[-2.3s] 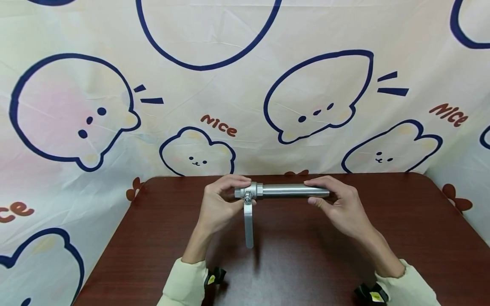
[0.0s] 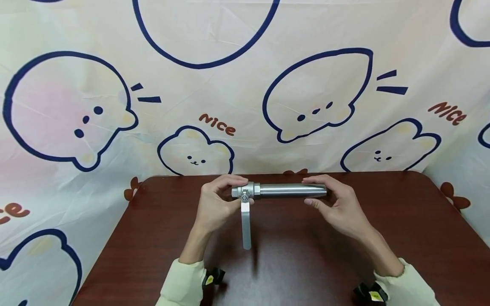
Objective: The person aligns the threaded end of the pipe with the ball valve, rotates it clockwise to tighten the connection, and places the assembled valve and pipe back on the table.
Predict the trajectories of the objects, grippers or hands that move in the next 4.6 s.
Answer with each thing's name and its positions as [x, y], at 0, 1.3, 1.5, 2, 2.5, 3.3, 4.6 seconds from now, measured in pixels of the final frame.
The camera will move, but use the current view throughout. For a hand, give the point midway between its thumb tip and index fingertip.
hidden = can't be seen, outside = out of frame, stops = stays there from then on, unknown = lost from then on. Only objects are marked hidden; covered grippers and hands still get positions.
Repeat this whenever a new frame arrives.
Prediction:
silver threaded metal pipe: [293, 190] [295, 190] [295, 190] [294, 188] [294, 190] [295, 190] [292, 201]
left hand: [244, 191] [245, 191] [246, 191] [245, 190] [245, 190] [246, 191] [245, 202]
right hand: [300, 192] [301, 191] [301, 190] [301, 189] [300, 193] [300, 193] [298, 203]

